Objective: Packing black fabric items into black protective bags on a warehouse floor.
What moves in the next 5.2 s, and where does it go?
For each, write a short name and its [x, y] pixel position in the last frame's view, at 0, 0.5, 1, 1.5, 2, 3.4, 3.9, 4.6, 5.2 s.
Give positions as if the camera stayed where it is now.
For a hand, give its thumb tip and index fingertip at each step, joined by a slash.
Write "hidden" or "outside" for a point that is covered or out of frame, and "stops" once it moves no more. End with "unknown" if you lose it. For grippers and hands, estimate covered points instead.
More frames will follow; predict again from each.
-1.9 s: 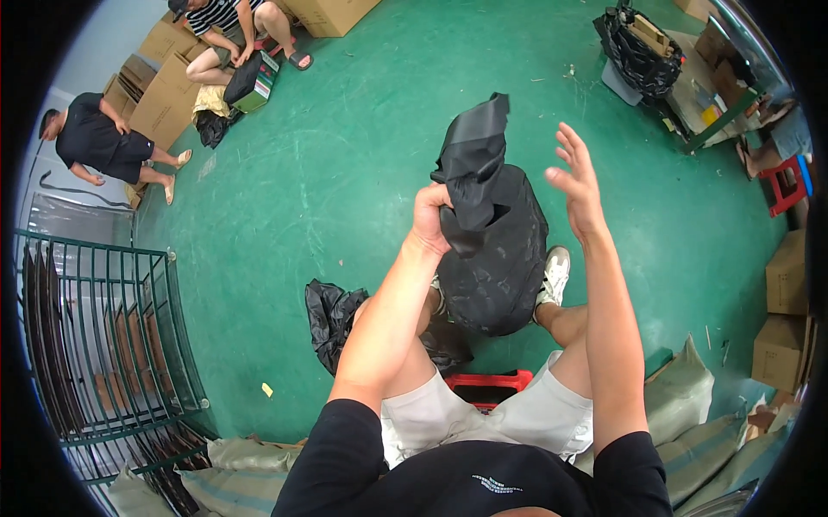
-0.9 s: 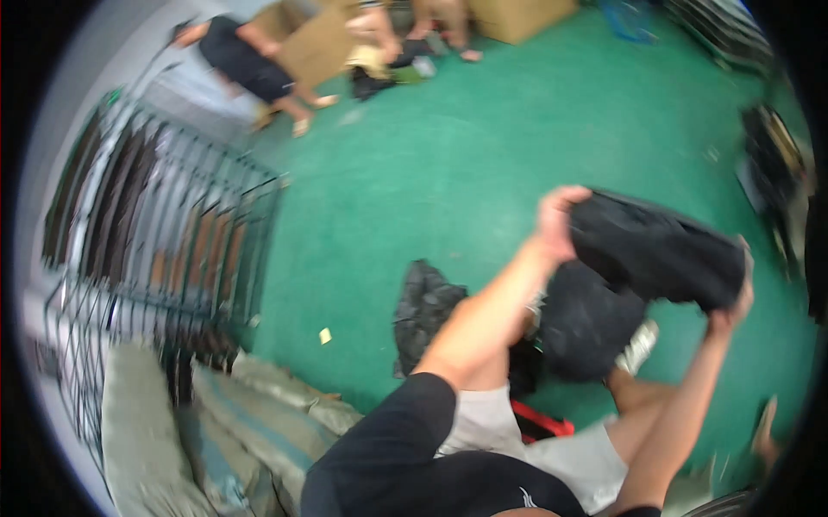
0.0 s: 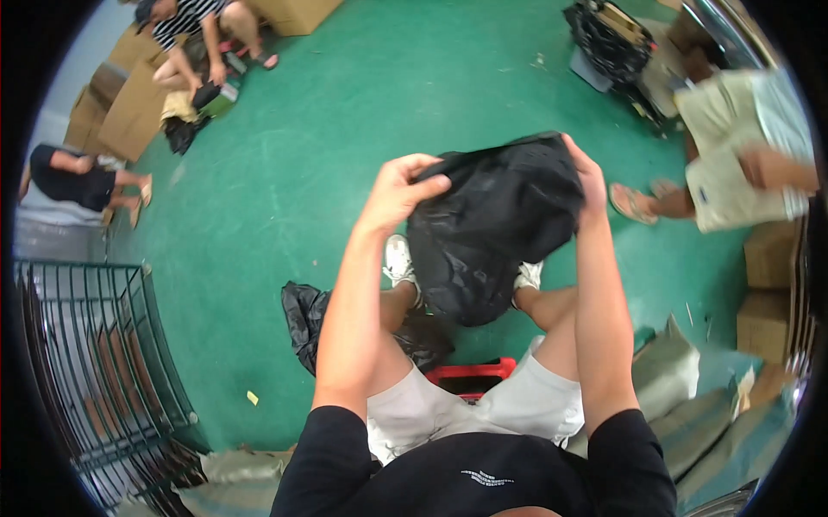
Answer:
black fabric cover: [498, 207] [530, 206] [482, 178] [474, 216] [488, 135] [476, 125] [473, 211] [479, 232] [474, 231]
left hand: [449, 182]/[448, 164] [463, 222]/[488, 172] [395, 170]/[400, 119] [409, 164]/[426, 160] [403, 119]/[385, 103] [413, 115]/[414, 112] [431, 232]/[415, 228] [441, 264]/[441, 271] [437, 272]/[418, 266]
right hand: [573, 145]/[554, 140] [607, 141]/[589, 128] [627, 148]/[564, 126] [542, 172]/[526, 167] [555, 125]/[540, 123] [513, 127]/[508, 127] [524, 244]/[529, 245] [507, 275]/[505, 280] [508, 285]/[527, 280]

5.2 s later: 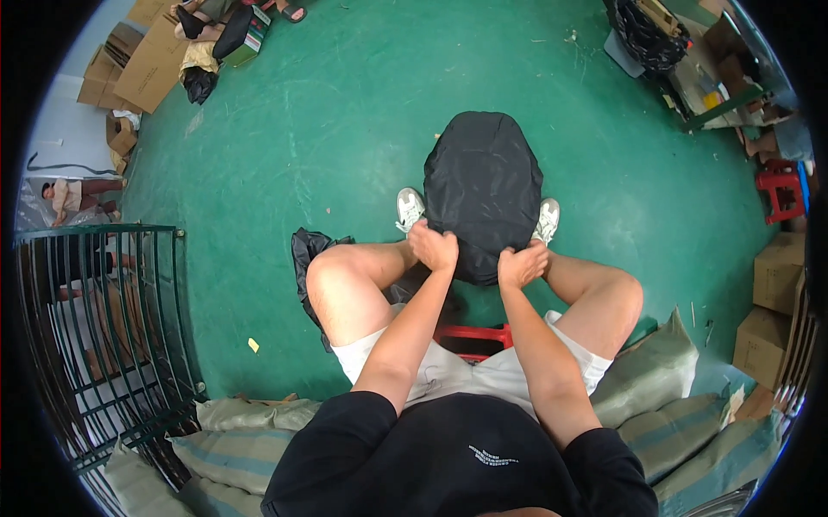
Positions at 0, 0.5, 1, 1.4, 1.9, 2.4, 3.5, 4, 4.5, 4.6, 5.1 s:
black fabric cover: hidden hidden hidden hidden hidden hidden [350, 326] [271, 147] [561, 100] [534, 96] [543, 110]
right hand: [513, 249]/[532, 246] [483, 219]/[498, 195] [486, 266]/[485, 242] [454, 242]/[445, 208] [469, 237]/[461, 205] [475, 236]/[469, 206] [465, 237]/[456, 206] [452, 177]/[443, 170] [544, 136]/[544, 111] [528, 150]/[529, 114] [573, 126]/[534, 101]

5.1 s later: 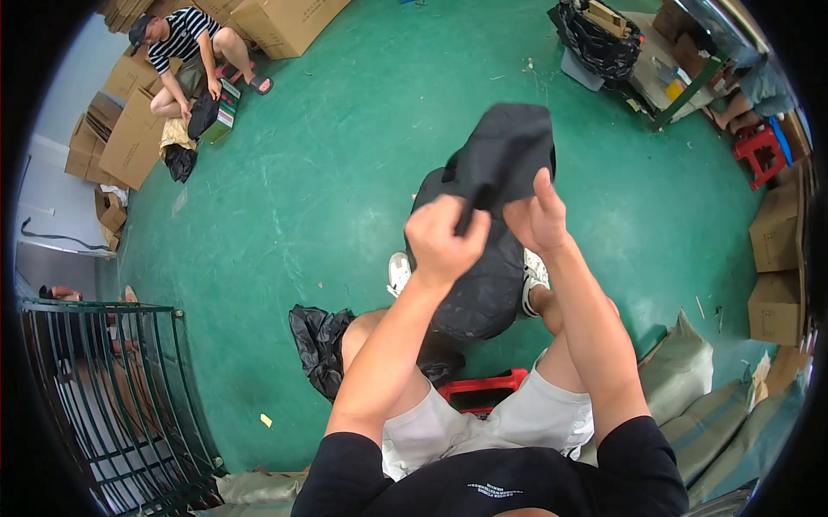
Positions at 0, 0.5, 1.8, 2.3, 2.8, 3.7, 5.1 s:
black fabric cover: [505, 162] [494, 193] [525, 194] [465, 218] [469, 176] [462, 232] [460, 244]
left hand: [483, 207]/[465, 211] [469, 200]/[447, 186] [495, 213]/[500, 202] [415, 164]/[441, 171] [389, 159]/[404, 159] [433, 255]/[421, 252] [393, 199]/[394, 202]
right hand: [538, 172]/[495, 152] [542, 170]/[505, 163] [581, 153]/[531, 154] [528, 164]/[477, 177] [546, 145]/[539, 139] [506, 237]/[517, 238] [515, 265]/[514, 270]

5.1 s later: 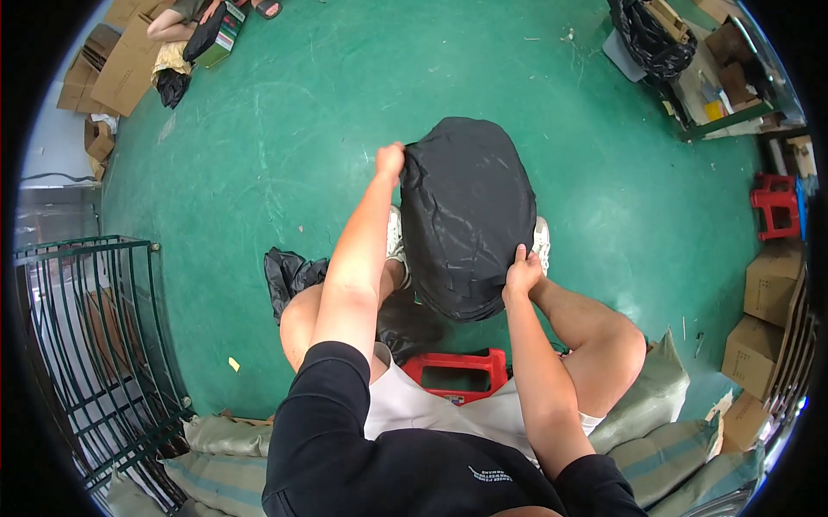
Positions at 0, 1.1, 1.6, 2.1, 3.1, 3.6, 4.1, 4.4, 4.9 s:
black fabric cover: [466, 209] [489, 209] [479, 209] [477, 215] [478, 216] [477, 212] [484, 209] stops
left hand: [401, 146]/[401, 150] [451, 244]/[450, 253] [442, 251]/[434, 268] [443, 257]/[435, 272] [441, 250]/[413, 250] [437, 236]/[421, 239] [443, 238]/[430, 236] [451, 251]/[437, 233] [455, 256]/[439, 231]
right hand: [520, 244]/[518, 249] [536, 249]/[532, 258] [529, 247]/[528, 252] [541, 197]/[536, 201] [523, 244]/[552, 238] [525, 240]/[518, 246] [528, 238]/[523, 243] stops

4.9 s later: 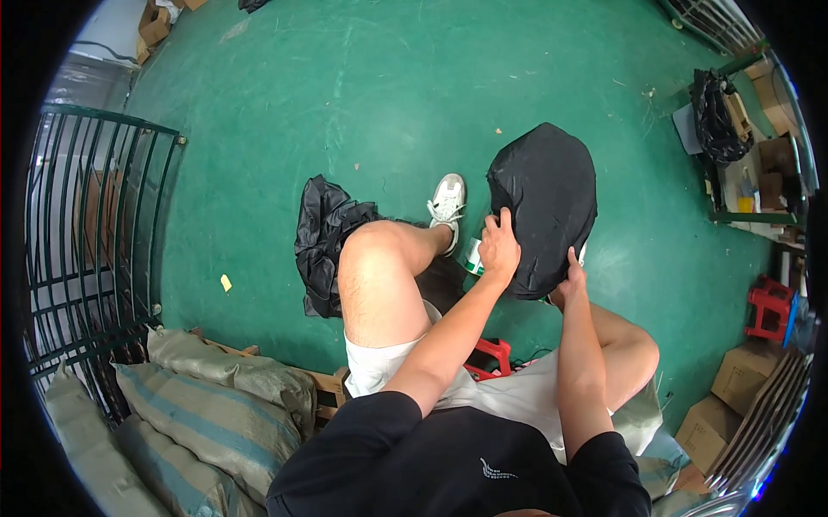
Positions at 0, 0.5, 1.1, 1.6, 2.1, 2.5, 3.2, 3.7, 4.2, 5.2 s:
left hand: [509, 239]/[504, 212] [507, 236]/[502, 211] [504, 233]/[499, 213] [505, 233]/[499, 214] [504, 234]/[494, 214] [498, 230]/[470, 226] [500, 240]/[480, 243] [505, 243]/[491, 240] [497, 251]/[473, 239] [496, 252]/[478, 238]
right hand: [571, 245]/[562, 252] [574, 246]/[562, 242] [569, 245]/[563, 247] [570, 245]/[564, 248] [568, 246]/[560, 249] [568, 247]/[561, 252] [562, 260]/[563, 262] [545, 257]/[539, 254] [541, 266]/[550, 262] [540, 266]/[548, 264]

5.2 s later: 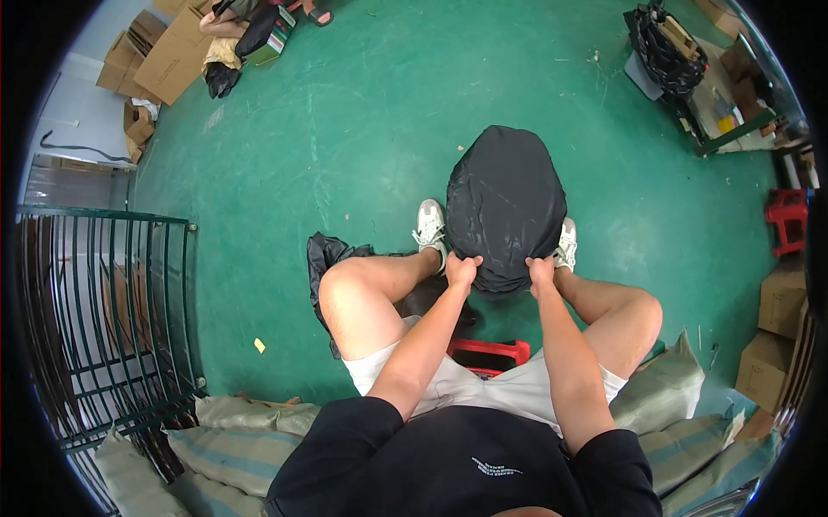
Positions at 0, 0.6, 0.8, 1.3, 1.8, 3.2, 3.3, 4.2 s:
left hand: [479, 258]/[461, 251] [474, 256]/[456, 251] [476, 257]/[456, 251] [470, 258]/[457, 255] [460, 252]/[455, 248] [471, 256]/[460, 254] [471, 257]/[460, 256] [484, 251]/[468, 248]

